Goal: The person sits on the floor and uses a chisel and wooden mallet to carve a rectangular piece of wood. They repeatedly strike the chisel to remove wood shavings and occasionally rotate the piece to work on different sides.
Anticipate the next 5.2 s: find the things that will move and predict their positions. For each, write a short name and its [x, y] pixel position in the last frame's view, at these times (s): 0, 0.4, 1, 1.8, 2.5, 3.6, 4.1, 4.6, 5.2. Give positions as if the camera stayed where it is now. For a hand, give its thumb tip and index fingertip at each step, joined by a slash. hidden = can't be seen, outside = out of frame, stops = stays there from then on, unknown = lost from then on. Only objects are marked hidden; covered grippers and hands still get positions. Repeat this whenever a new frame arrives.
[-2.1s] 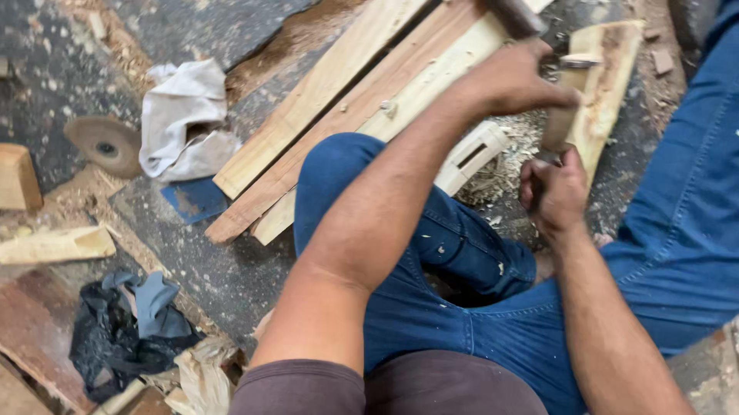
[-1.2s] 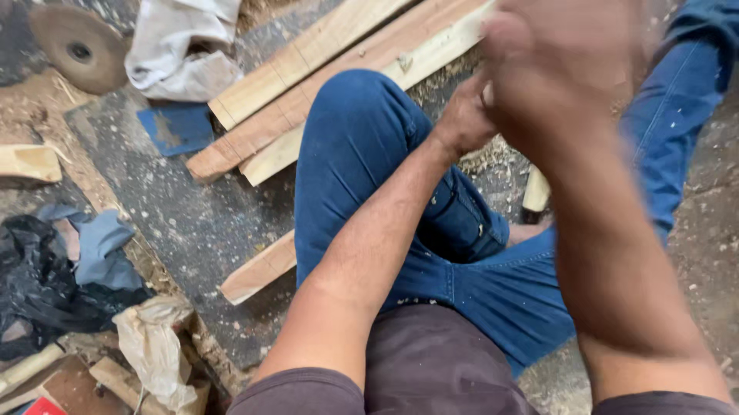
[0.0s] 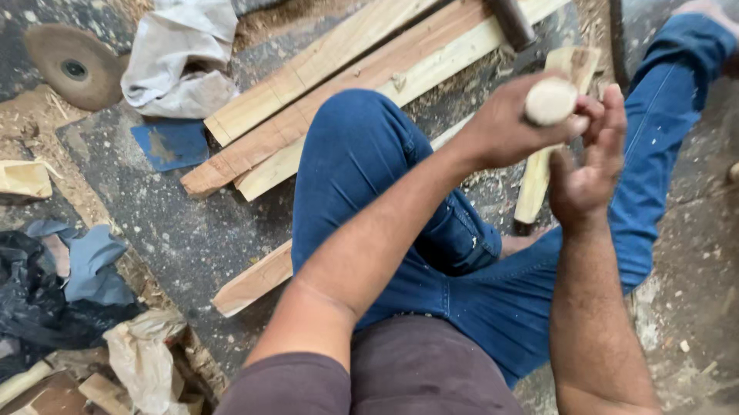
narrow chisel with light wooden handle: [548, 104] [528, 161] [514, 129] stops
wide chisel with dark metal-ringed handle: [509, 21] [545, 34] [570, 101] [607, 200] [569, 208] [539, 192] [532, 181] [618, 182] [584, 193]
tapered wooden mallet: [545, 150] [545, 150] [627, 109] outside outside [724, 298] outside outside outside
left hand: [570, 137]/[562, 115] [528, 39]/[529, 23] [528, 53]/[532, 42] [556, 211]/[549, 188] [528, 217]/[535, 196] [510, 204]/[537, 192] [495, 197]/[506, 179] [556, 186]/[550, 162] [529, 202]/[533, 180]
right hand: [552, 149]/[589, 116] [505, 175]/[517, 173] [505, 174]/[551, 155] [587, 271]/[634, 243] [591, 391]/[675, 364] [544, 246]/[608, 233] [556, 252]/[646, 240] [574, 325]/[589, 290] [558, 276]/[610, 256]

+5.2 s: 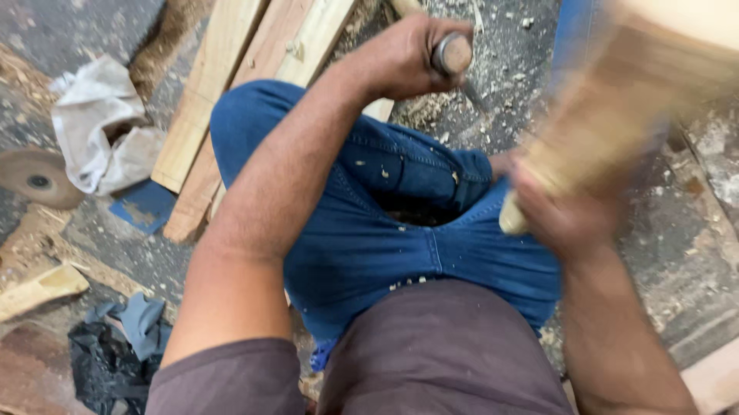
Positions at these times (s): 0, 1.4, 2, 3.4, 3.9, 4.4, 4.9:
wide chisel with dark metal-ringed handle: [450, 55] [422, 66] [466, 77] [445, 87] [418, 75] [386, 60] [427, 89]
tapered wooden mallet: [606, 110] [544, 166] [588, 174] [544, 117] [441, 115] [516, 115] [596, 129]
left hand: [463, 97]/[454, 72] [454, 101]/[438, 76] [474, 106]/[467, 79] [456, 108]/[453, 82] [443, 106]/[458, 75] [422, 97]/[415, 71] [439, 116]/[432, 95]
right hand: [500, 161]/[551, 109] [526, 232]/[576, 160] [527, 218]/[601, 158] [484, 183]/[582, 128] [449, 178]/[490, 111] [479, 183]/[556, 127] [499, 195]/[620, 164]

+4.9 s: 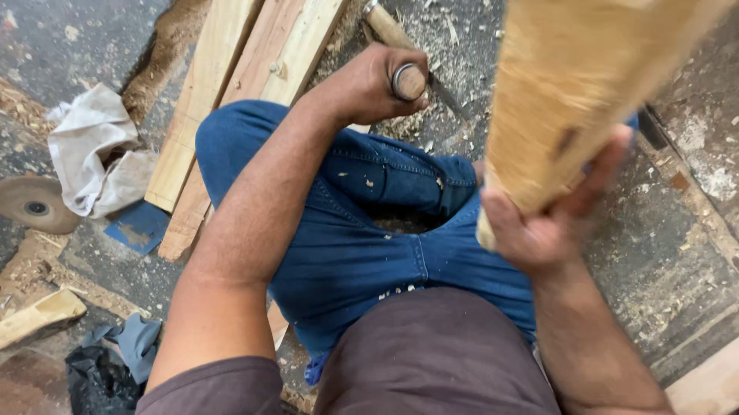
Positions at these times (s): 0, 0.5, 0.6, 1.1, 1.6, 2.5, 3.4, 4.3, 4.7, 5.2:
wide chisel with dark metal-ringed handle: [406, 83] [366, 67] [380, 73] [392, 62] [364, 8] outside [339, 49] [359, 74] [365, 82] [372, 85]
tapered wooden mallet: [566, 104] [422, 92] [458, 93] [455, 106] [568, 175] [561, 193] [627, 182] [193, 54] [460, 32] [459, 90]
left hand: [420, 109]/[412, 90] [398, 90]/[403, 48] [399, 83]/[407, 50] [415, 78]/[417, 48] [385, 28]/outside outside [367, 39]/[355, 37] [379, 99]/[372, 51] [385, 97]/[376, 85] [389, 93]/[380, 73]
right hand: [479, 180]/[590, 135] [430, 166]/[459, 89] [436, 152]/[514, 74] [451, 169]/[490, 95] [539, 224]/[599, 169] [544, 231]/[587, 184] [591, 232]/[607, 209] [311, 180]/[291, 64] [407, 166]/[475, 58] [436, 175]/[487, 103]

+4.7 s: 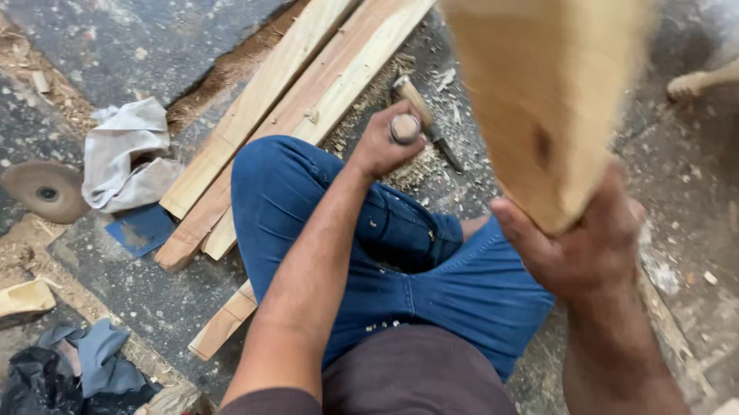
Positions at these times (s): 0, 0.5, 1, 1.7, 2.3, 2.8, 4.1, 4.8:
wide chisel with dark metal-ringed handle: [404, 129] [411, 132] [398, 96] [429, 108] [418, 151] [405, 127] [426, 132] [444, 90]
tapered wooden mallet: [548, 110] [495, 150] [543, 200] [590, 146] [498, 179] [466, 184] [510, 214] [543, 269]
left hand: [419, 144]/[412, 133] [425, 142]/[420, 125] [427, 92]/[415, 80] [445, 133]/[440, 111] [429, 152]/[440, 131] [428, 148]/[425, 121] [420, 147]/[422, 132] [486, 146]/[494, 139]
right hand: [486, 193]/[552, 128] [466, 214]/[515, 164] [520, 254]/[533, 218] [501, 218]/[521, 209] [487, 227]/[500, 212] [476, 232]/[493, 214] [494, 246]/[520, 217] [521, 303]/[553, 279]

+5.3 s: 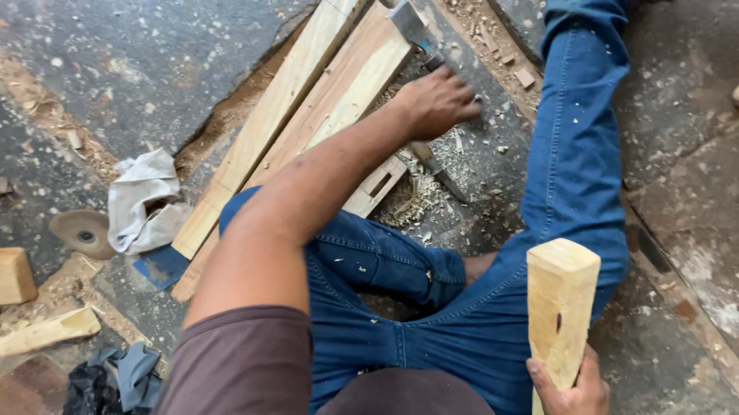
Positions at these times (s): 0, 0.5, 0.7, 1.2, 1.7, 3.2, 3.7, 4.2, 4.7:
narrow chisel with light wooden handle: [432, 165] [422, 152] [366, 100] [351, 126] hidden [428, 145] [386, 150] [381, 162] [389, 153]
tapered wooden mallet: [559, 323] [566, 315] [568, 325] [577, 306] [434, 142] [490, 212] [593, 260] [591, 273] [561, 284]
left hand: [448, 113]/[463, 104] [407, 161]/[423, 142] [380, 117]/[375, 87] [377, 97]/[367, 102] [415, 162]/[420, 149] [440, 145]/[444, 125] [393, 172]/[390, 156] [393, 180]/[391, 166] [401, 176]/[403, 157]
right hand: [535, 363]/[575, 331] [539, 363]/[571, 328] [539, 372]/[557, 337] [530, 350]/[552, 319] [467, 198]/[486, 151] [491, 252]/[504, 233] [563, 291]/[572, 285] [563, 292]/[569, 287] [460, 287]/[462, 277]

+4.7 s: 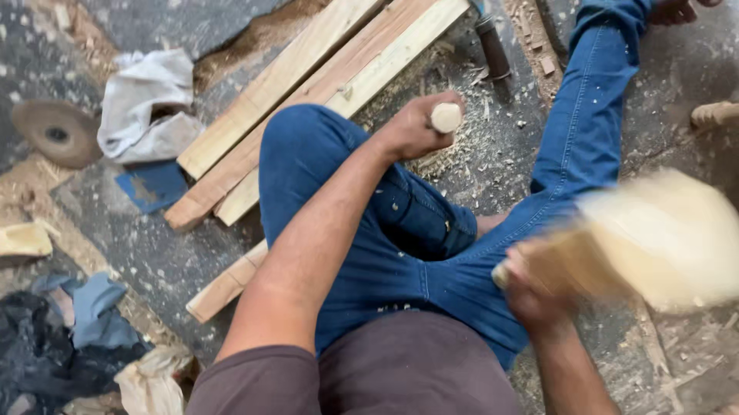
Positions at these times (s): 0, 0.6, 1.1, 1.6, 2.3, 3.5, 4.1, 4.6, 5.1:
narrow chisel with light wooden handle: [445, 119] [430, 146] [478, 94] [457, 80] [494, 108] [476, 36] [540, 107] [562, 117] [552, 104]
tapered wooden mallet: [618, 251] [543, 212] [560, 251] [578, 269] [630, 251] [533, 115] [568, 77] stops
rectangular wood piece with mortise slot: [227, 284] [227, 284] [227, 284] [227, 284] [227, 284] [227, 284] [421, 93] [430, 54] [408, 65]
left hand: [450, 145]/[458, 126] [441, 154]/[446, 135] [478, 124]/[484, 111] [476, 109]/[468, 92] [493, 125]/[514, 91] [503, 40]/[487, 24] [253, 167]/[247, 158] [286, 182]/[282, 157] [281, 207]/[275, 192]
right hand: [510, 251]/[516, 242] [527, 249]/[547, 236] [542, 288]/[555, 288] [555, 297]/[566, 293] [561, 286]/[603, 246] [509, 139]/[555, 116] [512, 130]/[523, 119] [540, 135]/[557, 116] [532, 132]/[549, 116]

